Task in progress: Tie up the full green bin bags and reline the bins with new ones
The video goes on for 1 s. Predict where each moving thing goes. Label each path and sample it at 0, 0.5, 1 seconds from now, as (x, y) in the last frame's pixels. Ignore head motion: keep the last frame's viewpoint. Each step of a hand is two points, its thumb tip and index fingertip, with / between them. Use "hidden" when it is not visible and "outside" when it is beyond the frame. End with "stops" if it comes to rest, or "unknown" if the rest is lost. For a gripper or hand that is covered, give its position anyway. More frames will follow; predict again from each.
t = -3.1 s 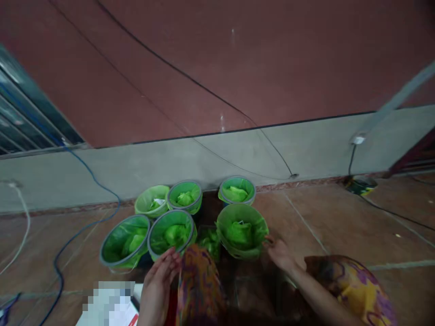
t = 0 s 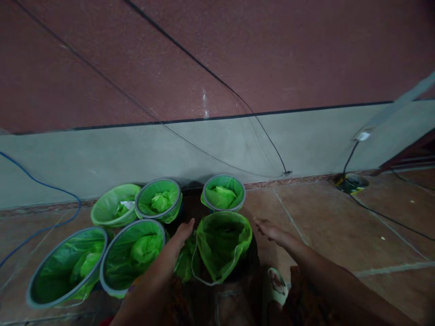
left hand: (196, 218)/(194, 226) (197, 219)/(200, 220) (204, 239)/(198, 234)
right hand: (250, 218)/(253, 227) (242, 212)/(237, 213) (250, 227)/(249, 221)

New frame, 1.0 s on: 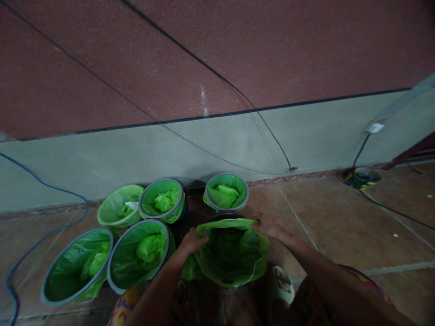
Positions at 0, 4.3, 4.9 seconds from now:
full green drawstring bin bag: (230, 251) (233, 241) (232, 242)
right hand: (253, 227)/(253, 221) (262, 220)/(256, 216) (241, 211)/(237, 209)

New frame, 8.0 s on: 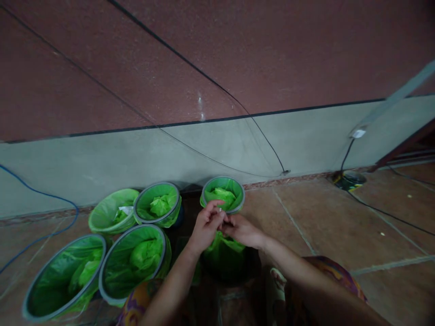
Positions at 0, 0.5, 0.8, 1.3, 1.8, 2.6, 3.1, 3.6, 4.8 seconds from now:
left hand: (222, 211)/(223, 204) (227, 223)/(232, 228) (219, 221)/(224, 227) (237, 233)/(238, 243) (228, 231)/(231, 233) (225, 227)/(232, 224) (224, 224)/(224, 224) (220, 221)/(219, 232) (227, 231)/(227, 228)
right hand: (218, 227)/(223, 232) (230, 205)/(230, 210) (232, 210)/(227, 206) (227, 211)/(224, 202) (236, 237)/(237, 243) (229, 227)/(223, 226) (237, 219)/(234, 223) (239, 224)/(242, 232) (230, 229)/(228, 231)

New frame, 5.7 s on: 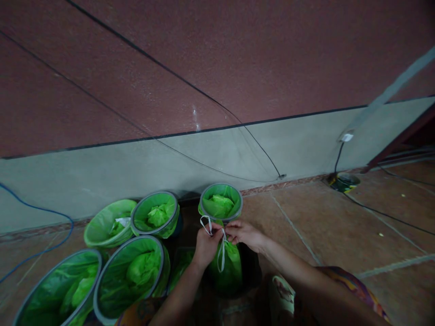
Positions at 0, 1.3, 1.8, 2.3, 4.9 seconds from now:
full green drawstring bin bag: (226, 264) (229, 265) (226, 269) (222, 269) (189, 203)
left hand: (223, 230)/(223, 233) (229, 263)/(230, 246) (234, 253)/(235, 249) (219, 232)/(222, 241) (183, 199)/(184, 196)
right hand: (223, 230)/(226, 234) (239, 259)/(231, 251) (224, 232)/(226, 237) (228, 249)/(223, 244) unknown

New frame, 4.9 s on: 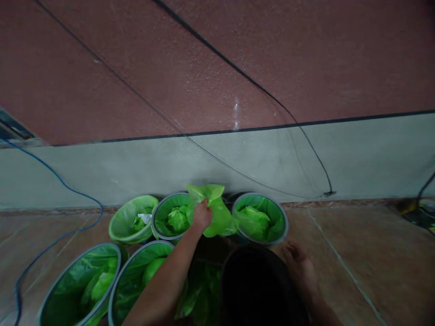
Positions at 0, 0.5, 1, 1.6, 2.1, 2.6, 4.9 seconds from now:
full green drawstring bin bag: (215, 214) (216, 233) (216, 225) (213, 220) (213, 225) stops
empty green bin bag: (202, 292) (202, 292) (202, 292) (202, 292) (207, 291) (198, 297) (251, 258)
left hand: (208, 207)/(209, 203) (209, 215)/(209, 215) (211, 225)/(210, 220) (218, 242)/(222, 237) (218, 285)/(215, 268) (206, 290)/(212, 284) unknown

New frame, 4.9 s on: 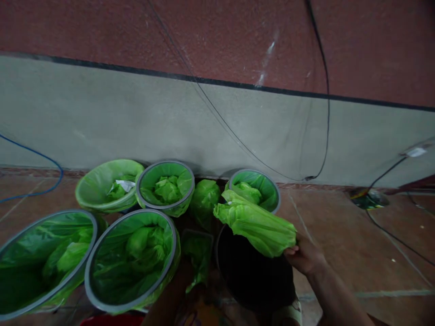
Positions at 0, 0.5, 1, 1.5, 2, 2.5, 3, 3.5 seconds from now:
empty green bin bag: (257, 226) (342, 261) hidden hidden hidden outside hidden outside
right hand: (284, 234)/(289, 233) (324, 220)/(326, 236) (426, 219)/(426, 216) (306, 236)/(295, 217) (380, 212)/(383, 215) (420, 220)/(432, 225) (356, 242)/(349, 222) unknown

